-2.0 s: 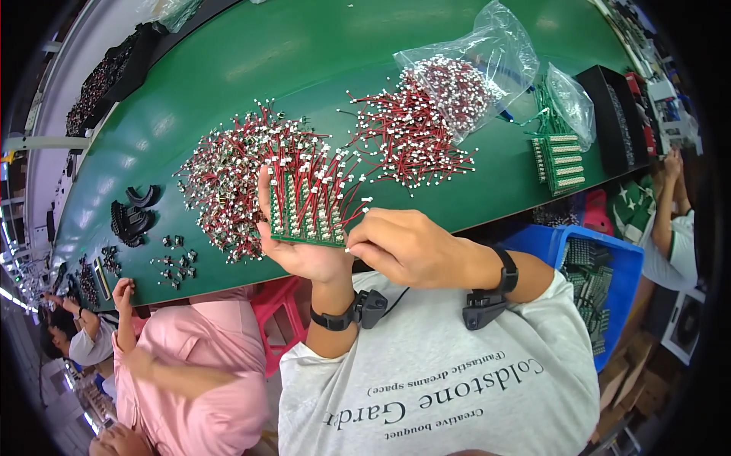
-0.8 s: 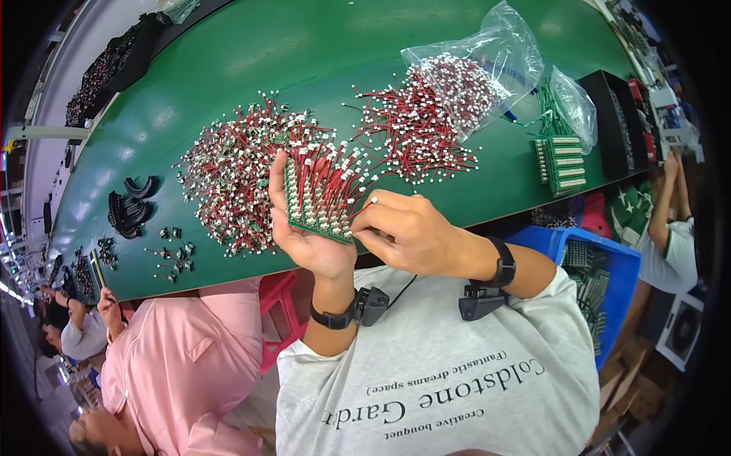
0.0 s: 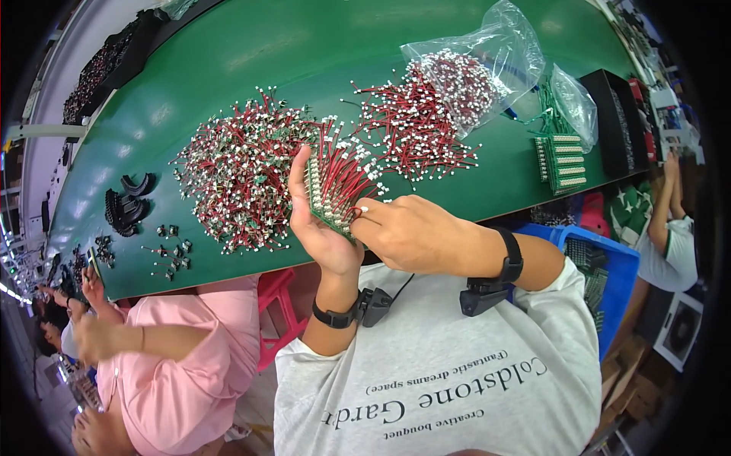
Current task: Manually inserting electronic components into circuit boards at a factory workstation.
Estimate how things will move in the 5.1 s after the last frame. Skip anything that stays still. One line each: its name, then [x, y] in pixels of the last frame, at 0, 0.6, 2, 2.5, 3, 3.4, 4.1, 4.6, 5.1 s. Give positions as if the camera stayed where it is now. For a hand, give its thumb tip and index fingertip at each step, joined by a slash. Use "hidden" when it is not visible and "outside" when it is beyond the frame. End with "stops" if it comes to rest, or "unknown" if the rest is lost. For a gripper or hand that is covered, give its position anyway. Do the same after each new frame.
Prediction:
green circuit board full of red wires: [331, 199] [333, 202] [423, 188] [632, 206] [614, 209] [559, 224] hidden hidden hidden
left hand: [287, 198]/[304, 148] [284, 199]/[304, 148] [380, 150]/[451, 145] [471, 168]/[489, 162] [453, 145]/[455, 134] [391, 116]/[374, 107] [404, 190]/[396, 168] [413, 204]/[414, 177] [412, 216]/[400, 158]
right hand: [378, 240]/[370, 232] [372, 235]/[362, 228] [460, 203]/[442, 190] [626, 242]/[626, 229] [616, 221]/[612, 219] [563, 195]/[559, 197] [647, 192]/[643, 188] [558, 146]/[585, 116] [525, 187]/[570, 125]

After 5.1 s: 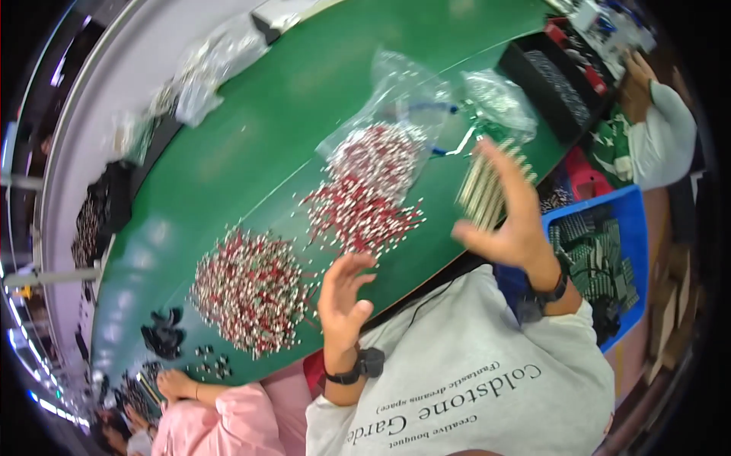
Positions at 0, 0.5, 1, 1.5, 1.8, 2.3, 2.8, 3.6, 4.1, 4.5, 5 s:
green circuit board with white sockets: [491, 188] [314, 307] [323, 297] [339, 252] [329, 244] [293, 302] [292, 308] [309, 282] [310, 284] [317, 287] [288, 297]
red wire with white plugs: hidden hidden hidden [388, 198] [379, 178] [349, 260] [320, 288] [294, 250] [294, 253] [301, 257] [301, 275]
left hand: [370, 297]/[350, 250] [294, 325]/[283, 277] [314, 308]/[294, 263] [341, 256]/[317, 215] [328, 248]/[306, 208] [285, 311]/[264, 270] [289, 329]/[260, 271] [315, 294]/[283, 249] [321, 297]/[288, 254] [328, 299]/[295, 256] [289, 304]/[257, 269]
right hand: [460, 230]/[479, 148] [343, 258]/[324, 234] [363, 212]/[361, 207] [398, 186]/[405, 183] [385, 174]/[383, 176] [354, 249]/[354, 252] [324, 287]/[325, 286] [302, 252]/[299, 246] [303, 254]/[301, 250] [310, 256]/[308, 253] [301, 211]/[299, 205]

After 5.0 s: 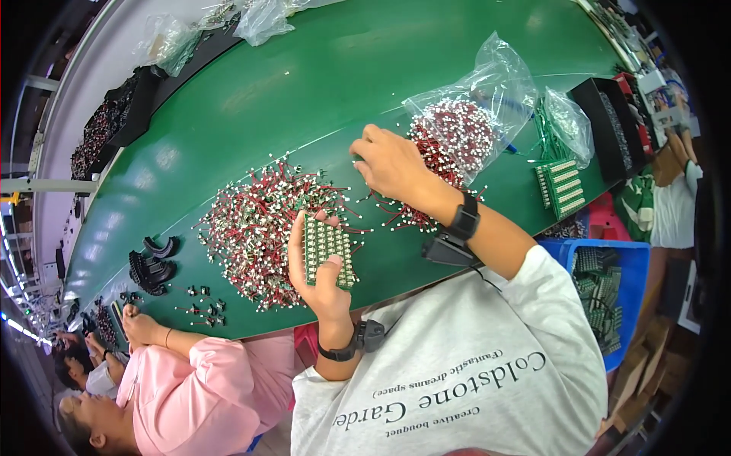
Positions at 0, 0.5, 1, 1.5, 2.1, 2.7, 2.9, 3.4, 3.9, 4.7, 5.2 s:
green circuit board with white sockets: [327, 252] [339, 243] [347, 239] [349, 237] [355, 234] [360, 235] [335, 242] [329, 251] [334, 243] [356, 221] [364, 227]
red wire with white plugs: [354, 158] [350, 207] [349, 204] [349, 205] [351, 201] [358, 201] hidden hidden hidden hidden hidden
red wire with white plugs: hidden hidden hidden hidden hidden hidden hidden [364, 159] [379, 167] [370, 226] [370, 198]
left hand: [333, 261]/[302, 212] [342, 252]/[318, 202] [358, 251]/[333, 204] [360, 247]/[339, 205] [364, 248]/[341, 201] [368, 247]/[347, 200] [344, 251]/[319, 207] [335, 260]/[310, 212] [343, 253]/[315, 204] [364, 233]/[343, 185] [374, 244]/[353, 191]
right hand: [360, 162]/[360, 154] [363, 203]/[358, 194] [357, 214]/[359, 205] [358, 211]/[359, 205] [363, 209]/[362, 200] [368, 208]/[368, 202] [375, 181]/[373, 172] [374, 153]/[375, 149] [389, 166]/[385, 158] [380, 230]/[375, 222] [380, 211]/[380, 204]

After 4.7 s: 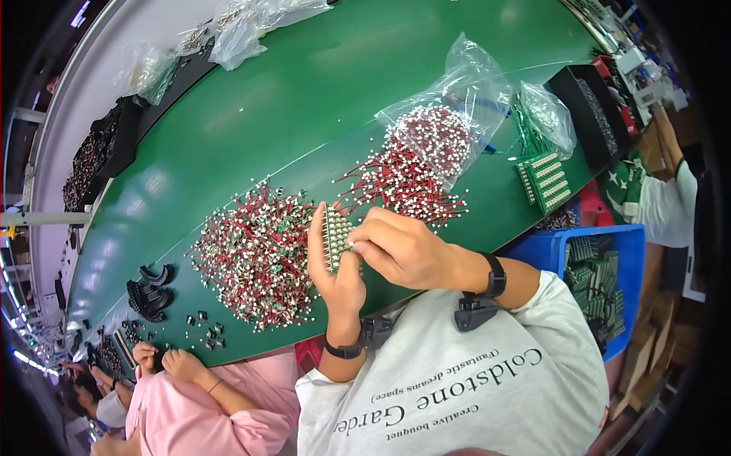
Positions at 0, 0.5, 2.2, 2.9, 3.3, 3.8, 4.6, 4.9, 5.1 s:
green circuit board with white sockets: [338, 238] [347, 244] [318, 265] [351, 240] [360, 236] [368, 235] [368, 252] [333, 252] [339, 257]
red wire with white plugs: [351, 243] [349, 215] hidden hidden hidden hidden hidden hidden hidden
red wire with white plugs: hidden hidden [333, 176] [363, 230] [371, 229] [381, 223] [378, 232] hidden hidden
left hand: [347, 249]/[323, 204] [358, 259]/[333, 209] [325, 275]/[298, 227] [357, 246]/[336, 205] [375, 243]/[356, 201] [383, 242]/[364, 201] [373, 258]/[364, 214] [341, 254]/[324, 215] [344, 260]/[330, 221]
right hand: [361, 246]/[355, 238] [360, 227]/[359, 220] [340, 179]/[340, 174] [373, 227]/[368, 216] [377, 231]/[381, 225] [389, 227]/[390, 221] [383, 239]/[385, 234] [450, 224]/[448, 216] [445, 240]/[444, 233]

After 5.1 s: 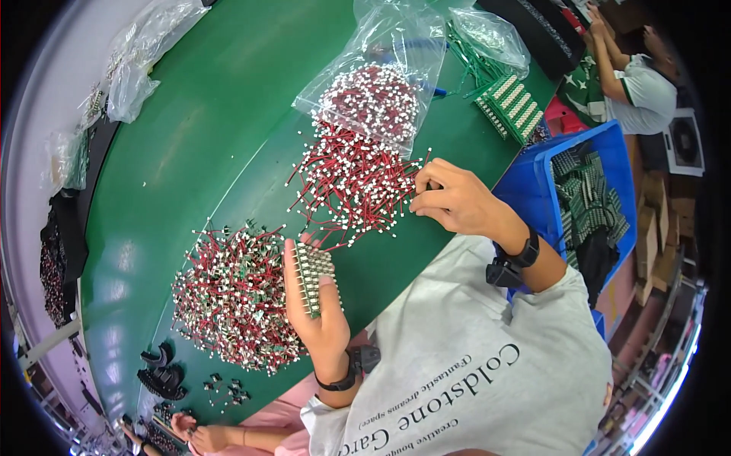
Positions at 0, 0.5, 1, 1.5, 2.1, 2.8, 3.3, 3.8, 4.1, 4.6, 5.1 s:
green circuit board with white sockets: [315, 279] [324, 283] [349, 273] [381, 241] [388, 210] [331, 248] [329, 261] [360, 232] [363, 230] stops
red wire with white plugs: [411, 205] [405, 187] [375, 290] [401, 234] [400, 195] hidden hidden hidden hidden hidden hidden
red wire with white plugs: hidden hidden hidden hidden hidden hidden [388, 185] [374, 191] [375, 195] [382, 202] [390, 208]
left hand: [322, 281]/[290, 245] [328, 283]/[296, 247] [356, 271]/[316, 233] [398, 240]/[366, 198] [395, 217]/[369, 166] [336, 247]/[305, 214] [324, 262]/[317, 227] [353, 237]/[342, 199] [365, 234]/[343, 193] [371, 232]/[340, 191] [377, 241]/[345, 198]
right hand: [423, 214]/[419, 208] [408, 185]/[411, 187] [385, 284]/[384, 281] [407, 237]/[410, 231] [403, 195]/[409, 188] [412, 205]/[404, 193] [397, 186]/[396, 179] [382, 187]/[378, 182] [375, 192]/[374, 185] [378, 199]/[374, 190] [381, 203]/[379, 194]

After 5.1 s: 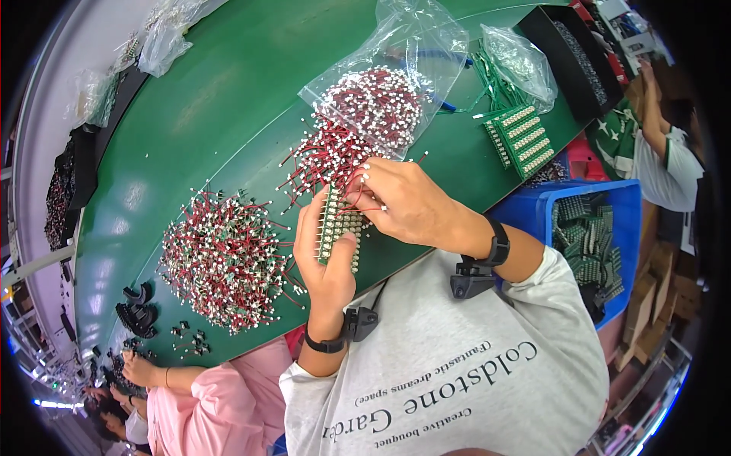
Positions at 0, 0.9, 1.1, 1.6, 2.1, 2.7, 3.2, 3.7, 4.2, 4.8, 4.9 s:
green circuit board with white sockets: [339, 226] [287, 252] [291, 252] [324, 230] [331, 227] [334, 225] [337, 224] [340, 225] [275, 243] [284, 247] [290, 244]
red wire with white plugs: hidden [348, 219] [340, 217] [336, 200] [348, 200] [348, 196] [353, 199] [355, 207] hidden hidden hidden
red wire with white plugs: hidden hidden hidden hidden hidden hidden hidden hidden [348, 211] [351, 226] [354, 224]
left hand: [347, 236]/[328, 189] [286, 258]/[269, 217] [290, 257]/[275, 216] [323, 234]/[308, 186] [335, 231]/[316, 186] [337, 232]/[316, 188] [346, 231]/[324, 189] [347, 235]/[324, 193] [276, 244]/[250, 207] [283, 248]/[264, 210] [286, 248]/[272, 208]
right hand: [360, 201]/[359, 192] [367, 225]/[360, 223] [352, 216]/[348, 212] [342, 207]/[340, 199] [345, 204]/[343, 195] [346, 205]/[344, 195] [352, 206]/[351, 199] [359, 203]/[359, 198] [359, 211]/[348, 200] [356, 209]/[355, 205] [360, 207]/[359, 202]

